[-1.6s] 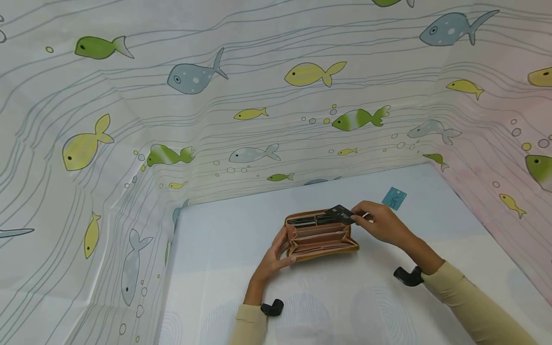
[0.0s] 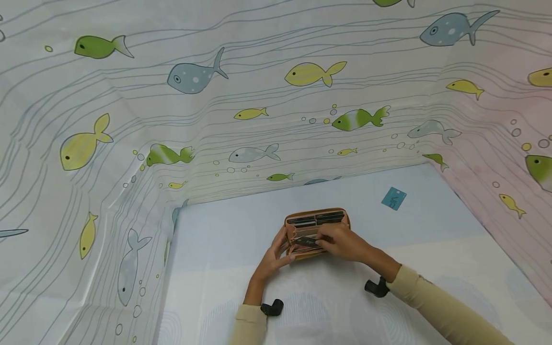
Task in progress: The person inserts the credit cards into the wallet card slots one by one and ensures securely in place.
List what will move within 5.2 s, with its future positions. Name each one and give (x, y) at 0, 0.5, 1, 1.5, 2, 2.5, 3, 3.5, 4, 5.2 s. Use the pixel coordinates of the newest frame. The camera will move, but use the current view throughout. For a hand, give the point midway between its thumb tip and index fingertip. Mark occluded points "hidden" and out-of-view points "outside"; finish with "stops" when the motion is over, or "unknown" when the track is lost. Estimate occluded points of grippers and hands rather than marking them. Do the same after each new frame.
black credit card: (308, 241) (307, 245) (307, 252) (306, 252) (306, 252) (305, 252) (305, 251) hidden hidden hidden
right hand: (312, 245) (311, 248) (311, 253) (306, 251) (304, 251) (300, 251) (301, 250) stops

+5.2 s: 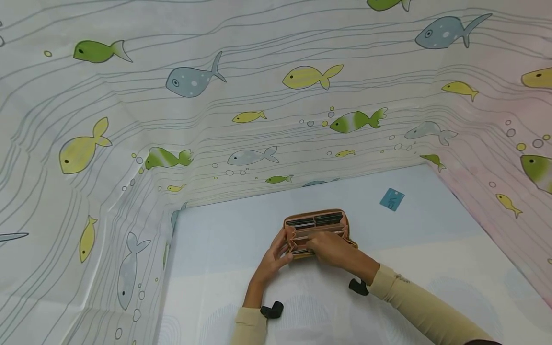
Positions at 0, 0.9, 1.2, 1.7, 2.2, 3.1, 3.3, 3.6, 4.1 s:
right hand: (304, 252) (304, 252) (304, 252) (305, 253) (314, 237) (378, 204) (386, 202) (393, 197) (397, 200)

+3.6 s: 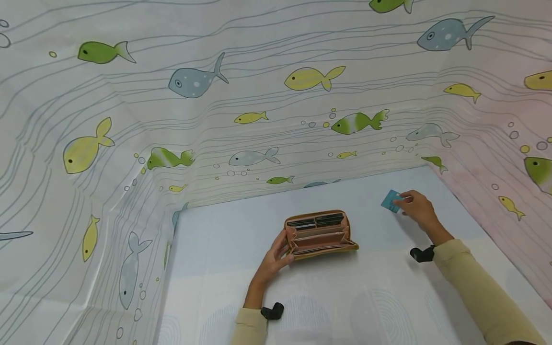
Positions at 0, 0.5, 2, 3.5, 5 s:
blue credit card: (393, 201) (394, 201) (390, 199) (383, 203) (337, 232)
right hand: (394, 198) (399, 201) (389, 201) (388, 204) (341, 237)

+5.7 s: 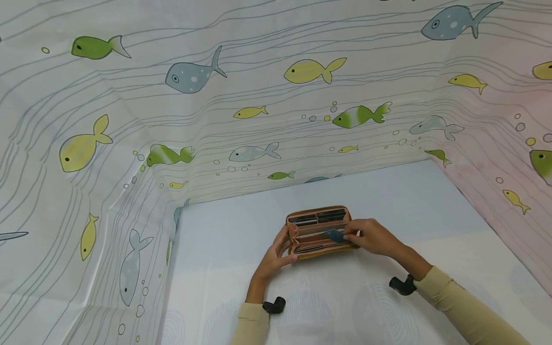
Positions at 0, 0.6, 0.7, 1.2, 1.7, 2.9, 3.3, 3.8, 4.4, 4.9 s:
blue credit card: (337, 236) (336, 239) (337, 240) (335, 245) (334, 246) (333, 247) (334, 247) (334, 247) hidden hidden

